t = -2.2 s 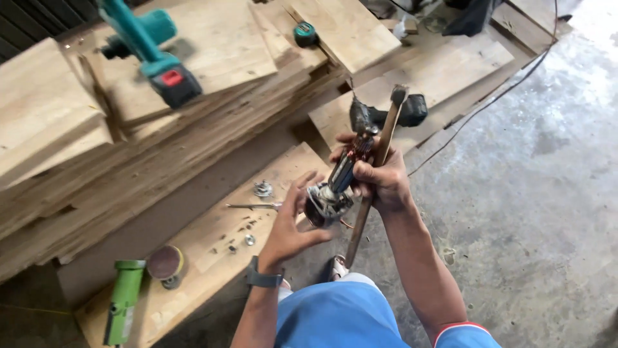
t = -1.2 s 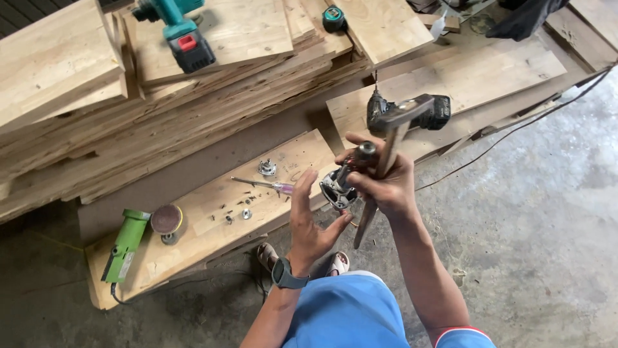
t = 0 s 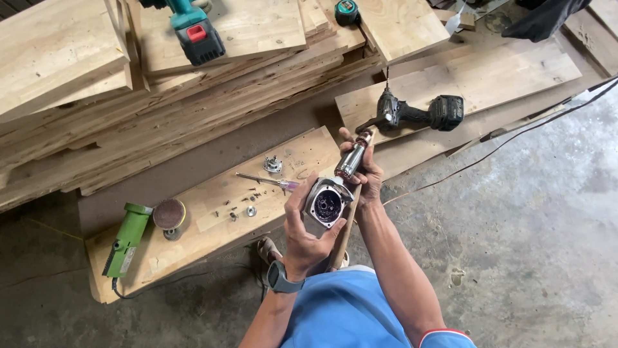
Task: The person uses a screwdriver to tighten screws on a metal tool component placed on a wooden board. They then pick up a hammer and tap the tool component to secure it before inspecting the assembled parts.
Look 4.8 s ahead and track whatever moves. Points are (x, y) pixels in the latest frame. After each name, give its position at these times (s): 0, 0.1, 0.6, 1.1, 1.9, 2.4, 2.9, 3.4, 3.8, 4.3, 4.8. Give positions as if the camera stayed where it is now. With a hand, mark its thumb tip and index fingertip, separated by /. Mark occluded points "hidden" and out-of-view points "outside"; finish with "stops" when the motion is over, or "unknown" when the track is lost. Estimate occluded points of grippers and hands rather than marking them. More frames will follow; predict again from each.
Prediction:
wooden-handled hammer: (355, 191) (353, 191) (342, 197) (343, 197) (356, 184) (360, 183) (353, 185) (353, 188) (346, 200) (339, 206) (328, 212)
metal gear housing with motor armature: (339, 183) (339, 183) (326, 183) (327, 182) (325, 181) (328, 179) (323, 179) (322, 183) (326, 189) (319, 194) (305, 197)
left hand: (346, 220)/(303, 182) (344, 220)/(302, 182) (339, 209)/(298, 177) (341, 211)/(298, 182) (319, 211)/(289, 180) (307, 203)/(297, 184) (279, 191)/(298, 195) (305, 205)/(293, 183) (331, 218)/(298, 182) (328, 217)/(294, 184) (319, 217)/(288, 183)
right hand: (369, 147)/(342, 130) (369, 147)/(343, 130) (351, 158)/(330, 148) (356, 158)/(336, 144) (363, 163)/(350, 139) (359, 160)/(349, 140) (353, 159)/(343, 141) (362, 161)/(348, 144) (357, 165)/(344, 152) (346, 172)/(337, 166) (338, 175)/(322, 169)

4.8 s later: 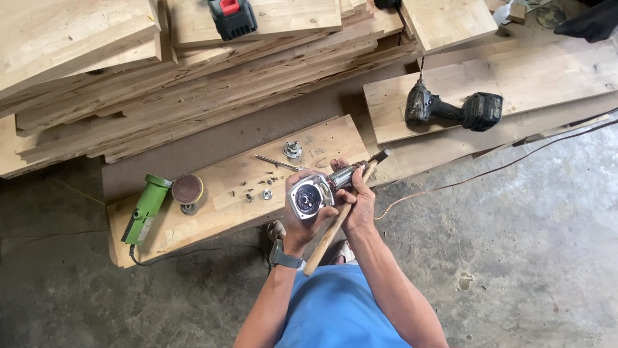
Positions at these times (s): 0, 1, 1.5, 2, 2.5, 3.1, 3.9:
wooden-handled hammer: (346, 206) (346, 210) (424, 222) (401, 276) (417, 225) (299, 171) (399, 174)
metal gear housing with motor armature: (324, 189) (297, 176) (282, 174) (283, 165) (284, 158) (265, 171) (183, 174)
left hand: (338, 211)/(308, 173) (253, 178)/(284, 171) (236, 181)/(280, 174) (246, 182)/(292, 163) (241, 181)/(284, 170) (228, 170)/(273, 167) (155, 173)/(194, 163)
right hand: (359, 169)/(344, 161) (340, 184)/(345, 163) (407, 218)/(417, 219) (402, 275)/(401, 285) (402, 203)/(395, 192) (292, 179)/(268, 126) (385, 165)/(410, 134)

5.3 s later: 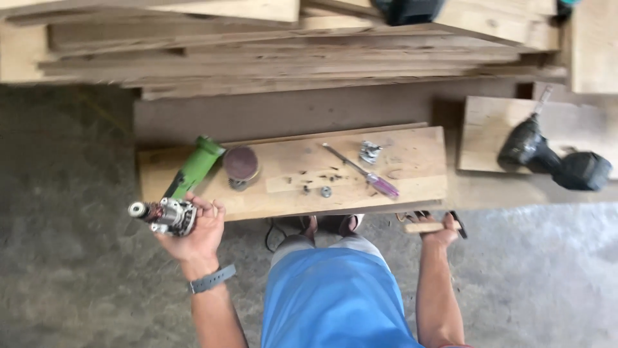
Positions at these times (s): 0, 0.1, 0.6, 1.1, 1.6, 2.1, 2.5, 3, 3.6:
wooden-handled hammer: (435, 227) (434, 224) (398, 149) (408, 153) (396, 157) (403, 162) (401, 154) (403, 156) (415, 157)
metal gear housing with motor armature: (166, 215) (180, 208) (236, 192) (233, 208) (247, 214) (242, 214) (233, 217) (250, 220) (278, 221)
small metal bearing cover with gear: (370, 152) (370, 152) (370, 152) (382, 143) (379, 155) (382, 153) (377, 150) stops
left hand: (153, 220)/(180, 203) (165, 211)/(192, 199) (218, 187)/(246, 181) (215, 208)/(245, 198) (224, 211)/(254, 202) (218, 218)/(250, 197) (207, 217)/(237, 204) (222, 215)/(227, 206) (263, 217)/(269, 211)
right hand: (450, 214)/(435, 216) (452, 213)/(442, 217) (379, 149)/(390, 142) (387, 145)/(393, 143) (374, 157)/(393, 151) (388, 158)/(398, 157) (387, 146)/(397, 149) (386, 143)/(392, 145) (407, 133)/(404, 133)

